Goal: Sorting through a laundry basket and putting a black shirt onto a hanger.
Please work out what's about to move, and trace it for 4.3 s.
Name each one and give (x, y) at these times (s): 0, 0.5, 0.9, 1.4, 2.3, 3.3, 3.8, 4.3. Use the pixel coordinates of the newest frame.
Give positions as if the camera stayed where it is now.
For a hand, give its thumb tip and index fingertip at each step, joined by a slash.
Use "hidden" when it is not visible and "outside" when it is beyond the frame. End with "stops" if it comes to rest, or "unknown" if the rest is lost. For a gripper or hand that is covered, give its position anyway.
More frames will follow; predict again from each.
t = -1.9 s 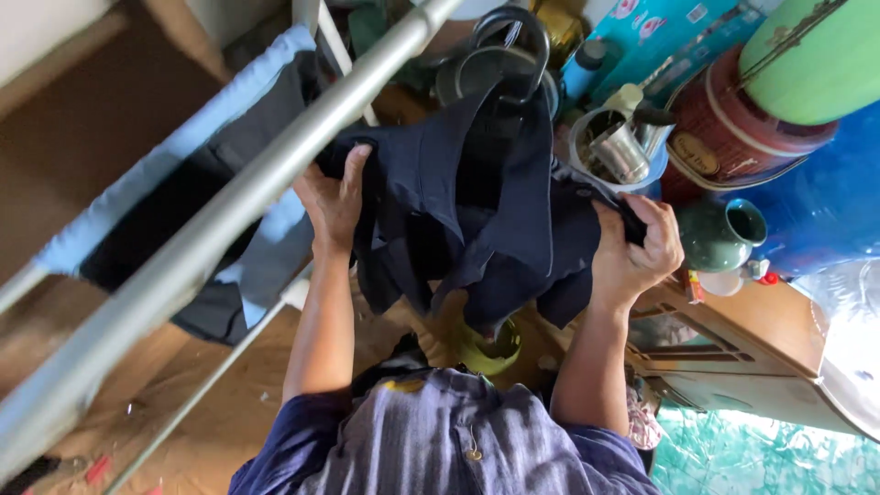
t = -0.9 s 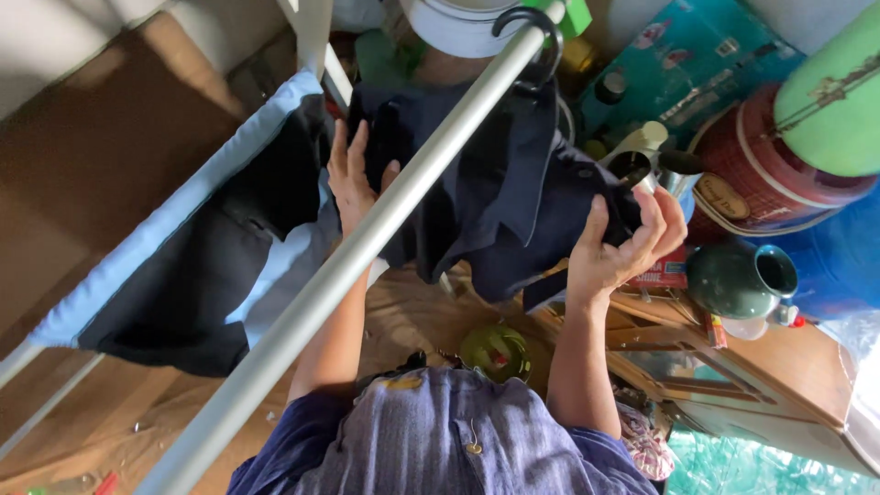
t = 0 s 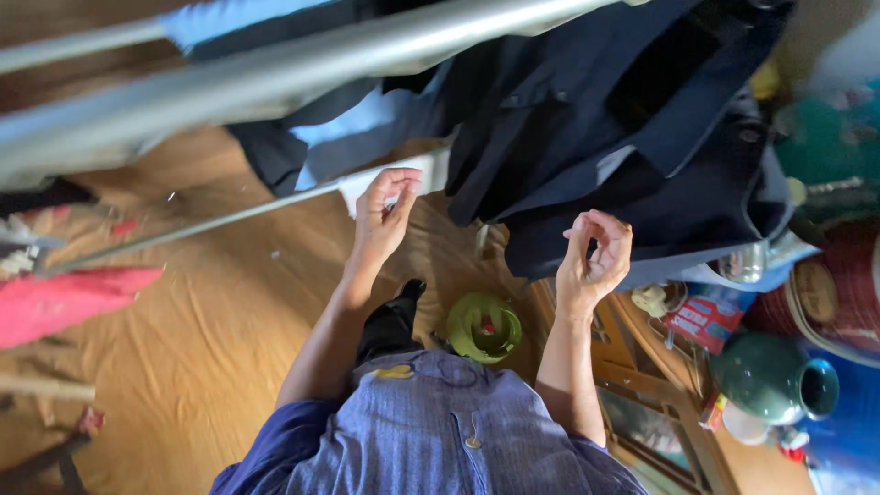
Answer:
left hand: (413, 181)/(414, 173) (312, 246)/(315, 234) (242, 277)/(245, 265) (88, 330)/(95, 315) outside outside outside outside
right hand: (581, 217)/(592, 213) (441, 230)/(447, 219) (358, 245)/(360, 239) (216, 275)/(218, 266) outside outside outside outside

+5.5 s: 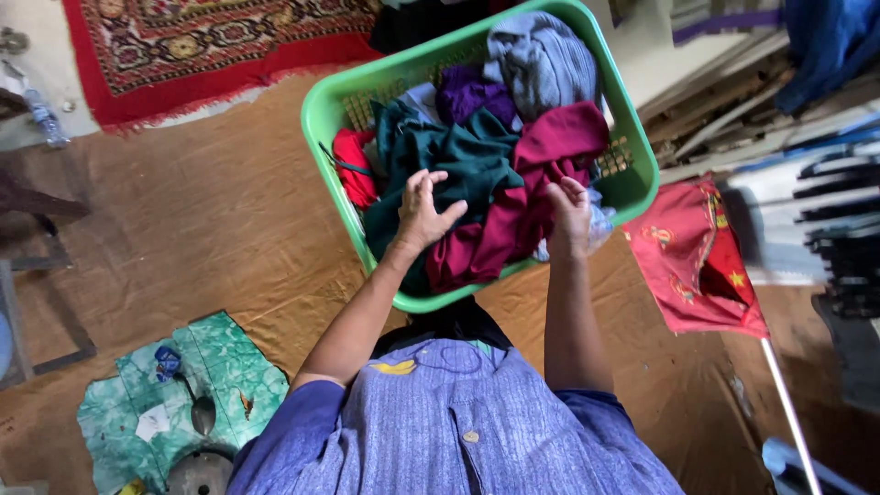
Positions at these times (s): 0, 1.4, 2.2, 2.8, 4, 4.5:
dark green garment: (447, 165) (466, 45) (469, 48) (473, 66) (522, 15) (522, 15)
magenta garment with straps: (520, 193) (533, 100) (562, 105) (588, 93) (607, 173) (607, 173)
left hand: (462, 207)/(442, 176) (423, 91)/(411, 80) (534, 142)/(532, 66) (474, 118)/(494, 99) (516, 122)/(484, 76) (488, 128)/(475, 109)
right hand: (552, 187)/(563, 180) (505, 110)/(541, 92) (568, 193)/(603, 178) (586, 128)/(600, 102) (575, 126)/(615, 129) (553, 130)/(565, 111)

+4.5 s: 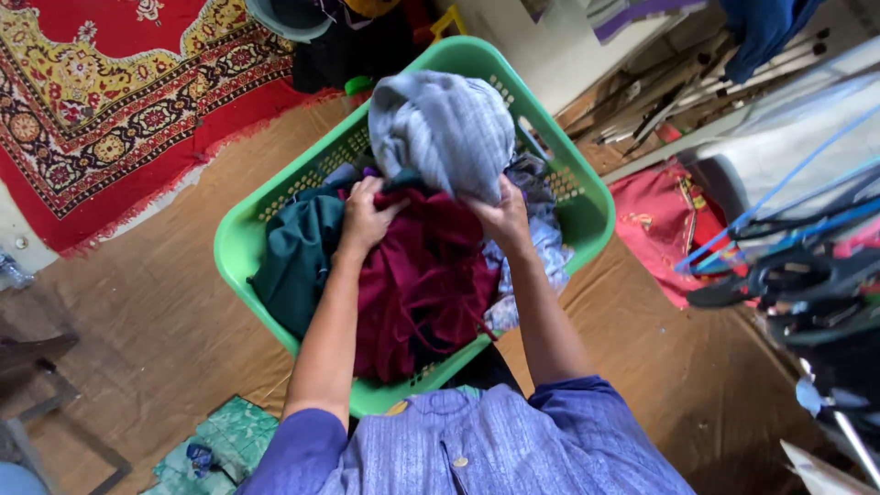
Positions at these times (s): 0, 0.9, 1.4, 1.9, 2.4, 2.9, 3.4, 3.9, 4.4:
grey and black striped garment: (440, 131) (447, 178) (427, 190) (410, 228) (408, 220) (391, 240) (396, 230) (381, 241) (381, 241)
pale floral garment: (529, 261) (529, 261) (554, 194) (538, 195) (531, 199) (508, 188) (502, 183) (444, 162) (443, 172)
bright pink garment: hidden hidden hidden (470, 129) (452, 155) (448, 98) stops
purple garment: hidden (517, 204) (477, 281) stops
left hand: (407, 201)/(390, 185) (406, 215)/(412, 196) (394, 178)/(380, 156) (411, 207)/(412, 190) (365, 235)/(384, 207) (409, 194)/(404, 162) (412, 210)/(409, 191) (386, 157)/(380, 130) (405, 183)/(394, 159)
right hand: (463, 198)/(471, 174) (494, 196)/(513, 192) (473, 209)/(478, 172) (465, 248)/(458, 233) (483, 201)/(498, 177) (443, 243)/(442, 201) (516, 186)/(553, 184) (418, 224)/(426, 187) (429, 221)/(431, 212)

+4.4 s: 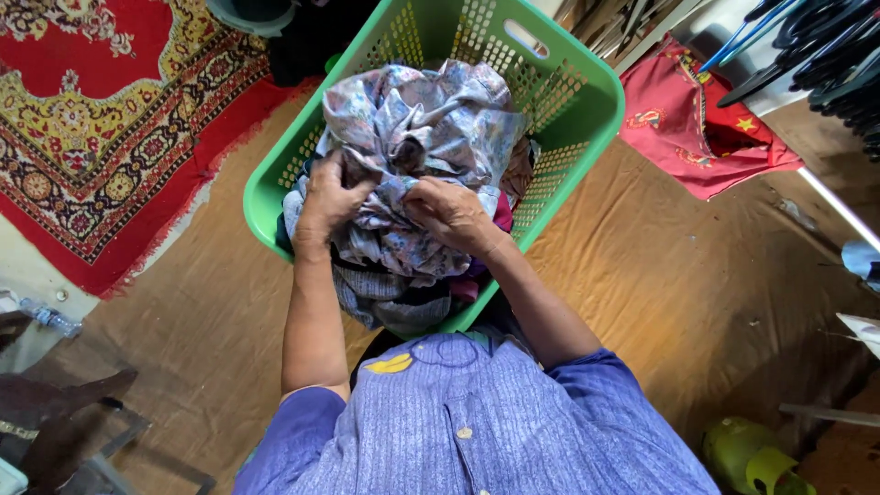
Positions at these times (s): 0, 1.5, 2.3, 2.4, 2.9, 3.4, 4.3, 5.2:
pale floral garment: (413, 158) (480, 164) (445, 144) (427, 128) (388, 175) (433, 94) stops
dusty pink garment: (520, 168) hidden hidden (507, 63) (413, 135) (458, 141) (428, 150) (490, 168)
left hand: (380, 178)/(364, 156) (467, 142)/(450, 139) (406, 122)/(393, 116) (377, 117)/(369, 111) (342, 140)/(324, 107) (438, 136)/(444, 120) (329, 145)/(346, 136) (443, 144)/(451, 117)
right hand: (411, 212)/(411, 202) (510, 146)/(520, 143) (511, 132)/(510, 113) (517, 111)/(516, 88) (428, 183)/(434, 178) (465, 198)/(479, 194) (508, 128)/(506, 115) (540, 153)/(557, 149)

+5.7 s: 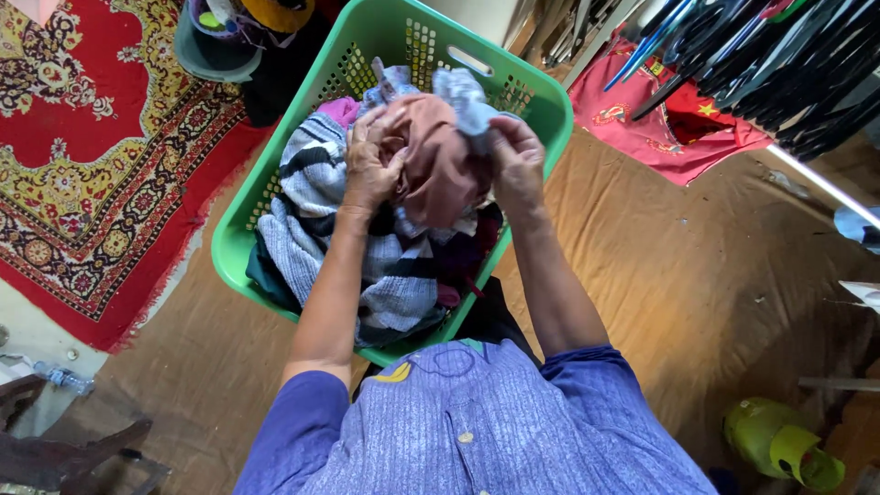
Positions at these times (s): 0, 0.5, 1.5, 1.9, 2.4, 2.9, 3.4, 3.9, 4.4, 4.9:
dusty pink garment: (433, 158) (414, 203) (315, 219) (376, 145) (432, 90) (432, 90) (432, 90) hidden hidden hidden
grey-blue garment: (467, 107) (456, 146) (377, 96) (461, 92) (526, 85) (498, 112) (438, 141) (403, 160) (411, 141) (404, 177)
white patterned garment: (408, 100) (408, 100) (443, 190) (523, 172) (520, 180) (516, 191) stops
left hand: (405, 149)/(398, 116) (428, 178)/(425, 158) (324, 168)/(307, 146) (307, 175)/(265, 152) (415, 180)/(399, 141) (421, 157)/(415, 139) (396, 136)/(404, 127) (298, 173)/(311, 152) (275, 157)/(296, 133) (326, 167)/(317, 163)
right hand: (493, 129)/(493, 121) (434, 173)/(439, 142) (535, 81)/(531, 70) (463, 148)/(458, 140) (497, 146)/(500, 140) (512, 143)/(515, 136) (439, 219)/(439, 200) (500, 113)/(509, 99) (520, 79)/(522, 68) (437, 181)/(428, 163)

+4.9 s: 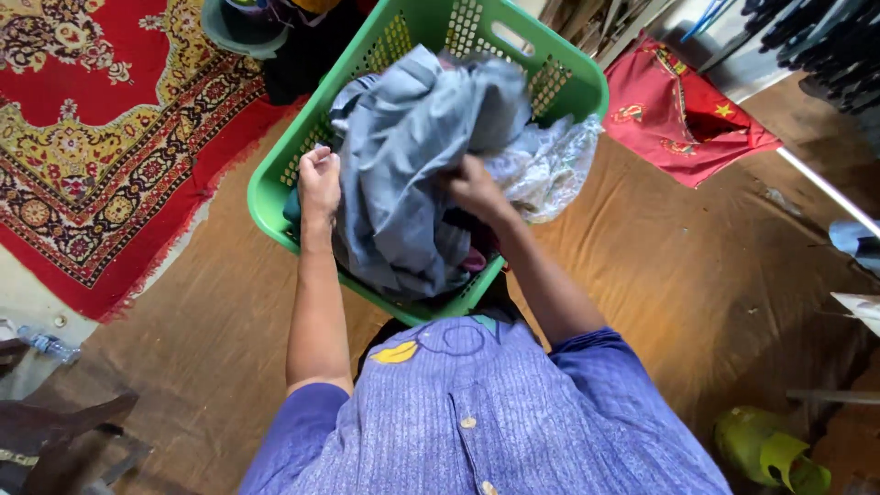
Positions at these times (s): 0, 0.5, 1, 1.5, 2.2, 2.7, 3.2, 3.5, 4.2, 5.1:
grey-blue garment: (413, 172) (441, 158) (393, 177) (342, 174) (334, 189) (294, 220) (300, 215) (364, 193) (389, 191) (366, 194)
white patterned garment: (547, 165) (547, 165) (523, 164) (424, 135) (333, 226) stops
left hand: (336, 155)/(327, 150) (429, 188)/(418, 150) (277, 187)/(278, 171) (261, 206)/(258, 199) (273, 221)/(273, 215) (225, 256)/(226, 240) (230, 268)/(235, 255) (326, 241)/(323, 228) (369, 230)/(371, 227) (297, 198)/(276, 184)
right hand: (445, 178)/(438, 159) (481, 179)/(490, 152) (498, 170)/(509, 147) (424, 172)/(415, 148) (383, 136)/(404, 83) (387, 154)/(386, 112) (354, 101)/(355, 108) (426, 73)/(404, 75) (444, 170)/(446, 155) (471, 161)/(490, 145)

